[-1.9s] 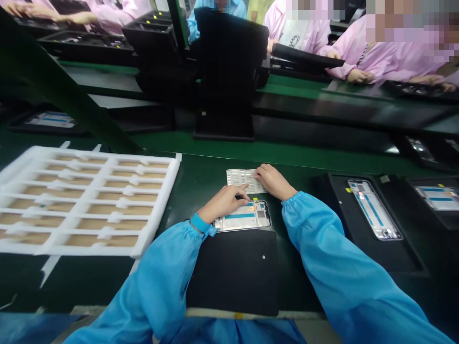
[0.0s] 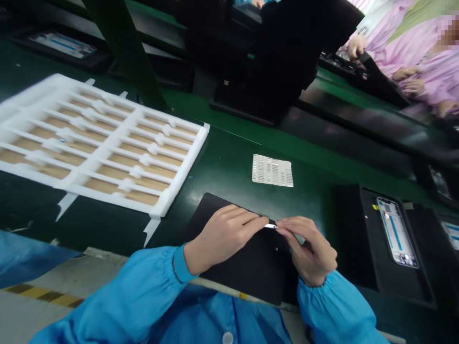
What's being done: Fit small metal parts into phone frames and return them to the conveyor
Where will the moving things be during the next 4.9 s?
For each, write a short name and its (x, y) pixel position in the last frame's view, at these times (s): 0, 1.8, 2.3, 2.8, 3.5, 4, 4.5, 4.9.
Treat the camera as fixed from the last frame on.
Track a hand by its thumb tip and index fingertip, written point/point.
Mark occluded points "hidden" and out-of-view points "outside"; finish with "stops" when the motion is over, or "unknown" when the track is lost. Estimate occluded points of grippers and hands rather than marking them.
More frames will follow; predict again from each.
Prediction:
silver phone frame with blue strips: (270, 226) (54, 171) (25, 167) (183, 224) (267, 259) (266, 251) (268, 263) (267, 269)
left hand: (259, 223)/(266, 221) outside outside (123, 236)/(152, 219) (230, 258)/(229, 244) (226, 255)/(227, 254) (241, 272)/(248, 263) (241, 275)/(251, 268)

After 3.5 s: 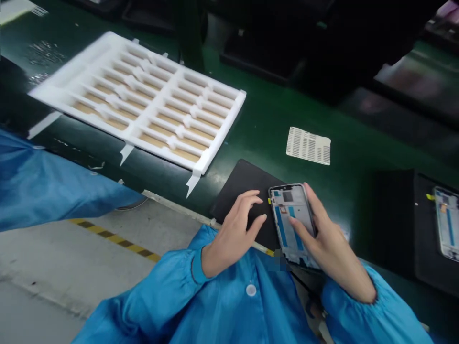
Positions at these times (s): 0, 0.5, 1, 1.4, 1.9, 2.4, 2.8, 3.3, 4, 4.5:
silver phone frame with blue strips: (294, 226) (296, 216) (297, 229) (297, 235) (309, 241) (319, 268) (312, 271) (240, 196) (271, 181) (272, 180)
left hand: (262, 215)/(263, 203) (258, 213)/(260, 212) (276, 226)/(280, 222) (273, 230)/(281, 227) (276, 232)/(285, 213) (273, 248)/(287, 231) (262, 265)/(275, 238) (222, 196)/(231, 185) (260, 182)/(274, 176) (255, 182)/(269, 177)
right hand: (293, 216)/(305, 183) (300, 219)/(301, 185) (299, 220)/(319, 190) (297, 242)/(323, 214) (302, 246)/(333, 222) (302, 268)/(364, 278) (294, 273)/(341, 263) (306, 219)/(301, 221) (299, 204)/(297, 202) (313, 203)/(308, 202)

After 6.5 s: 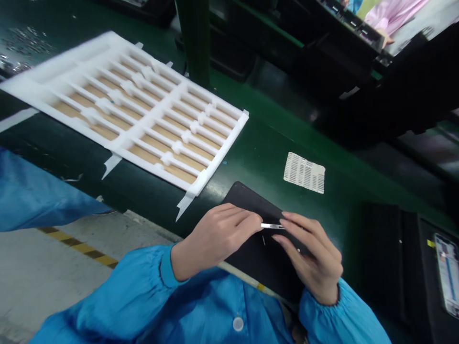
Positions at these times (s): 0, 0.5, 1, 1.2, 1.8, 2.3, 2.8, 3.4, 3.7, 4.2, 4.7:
silver phone frame with blue strips: (265, 226) (274, 228) (274, 230) (272, 232) (267, 233) (285, 233) (288, 234) (295, 233) (306, 241) (303, 232) (301, 232)
small silver metal strip: (263, 240) (263, 240) (263, 240) (263, 240) (263, 240) (263, 240) (282, 242) (315, 245) (300, 243) hidden hidden
left hand: (254, 226)/(257, 229) (257, 226)/(265, 224) (258, 228)/(264, 227) (257, 228)/(263, 227) (255, 230)/(261, 230) (256, 230)/(274, 225) (281, 237)/(301, 223) (285, 239)/(301, 231) (298, 254)/(306, 243) (281, 231)/(291, 231) (278, 231)/(286, 229)
right hand: (277, 235)/(280, 222) (277, 228)/(274, 228) (281, 230)/(276, 232) (280, 228)/(276, 230) (278, 238)/(268, 231) (311, 242)/(317, 236) (275, 240)/(268, 239) (324, 248)/(319, 242) (305, 241)/(310, 245) (305, 231)/(309, 230) (305, 230)/(309, 234)

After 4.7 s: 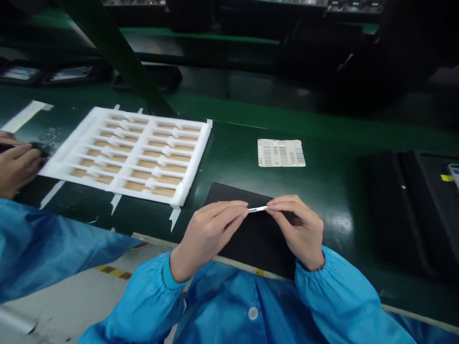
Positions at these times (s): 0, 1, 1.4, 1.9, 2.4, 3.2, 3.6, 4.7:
silver phone frame with blue strips: (254, 210) (252, 209) (250, 210) (244, 212) (218, 209) (170, 193) (137, 182) (137, 182)
silver phone frame with blue strips: (455, 175) (455, 175) (455, 175) (455, 175) (455, 175) (455, 175) outside (281, 197)
shallow black tray: (440, 208) (440, 208) (440, 208) (440, 208) (440, 208) (440, 208) (440, 208) outside
left hand: (242, 216)/(248, 212) (243, 215)/(247, 212) (244, 215)/(250, 212) (235, 218)/(240, 212) (188, 214)/(197, 209) unknown
right hand: (271, 207)/(269, 210) (271, 205)/(269, 204) (266, 216)/(253, 213) (263, 222)/(244, 219) (263, 217)/(263, 197) (437, 202)/(432, 192) outside (419, 177)/(419, 174)

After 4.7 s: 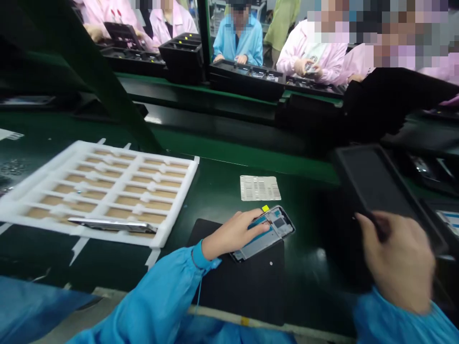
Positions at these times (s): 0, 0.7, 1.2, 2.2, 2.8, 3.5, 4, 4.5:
silver phone frame with blue strips: (263, 234) (245, 238) (245, 239) (258, 249) (257, 249) (256, 250) (249, 226) (249, 226)
shallow black tray: (384, 196) (232, 144) stops
left hand: (270, 225)/(267, 227) (259, 227)/(252, 228) (259, 227)/(254, 226) (261, 253)/(265, 247) (253, 249)/(257, 247) (251, 245)/(260, 243) (256, 212)/(258, 213) (255, 213)/(257, 213)
right hand: (356, 215)/(357, 211) (271, 180)/(270, 183) (276, 178)/(277, 182) (269, 247)/(270, 242) (276, 249)/(274, 251) (278, 229)/(273, 223) (266, 185)/(265, 188) (278, 173)/(276, 178)

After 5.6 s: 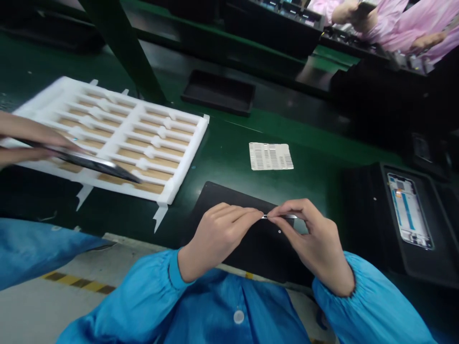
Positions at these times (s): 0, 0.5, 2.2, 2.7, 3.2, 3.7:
silver phone frame with blue strips: (267, 217) (267, 221) (32, 166) (29, 162) (42, 161) (42, 161)
silver phone frame with blue strips: (410, 210) (410, 210) hidden hidden (404, 201) (407, 201)
left hand: (253, 220)/(261, 216) (253, 224)/(262, 220) outside outside (158, 173)/(168, 158) (299, 256)/(310, 258)

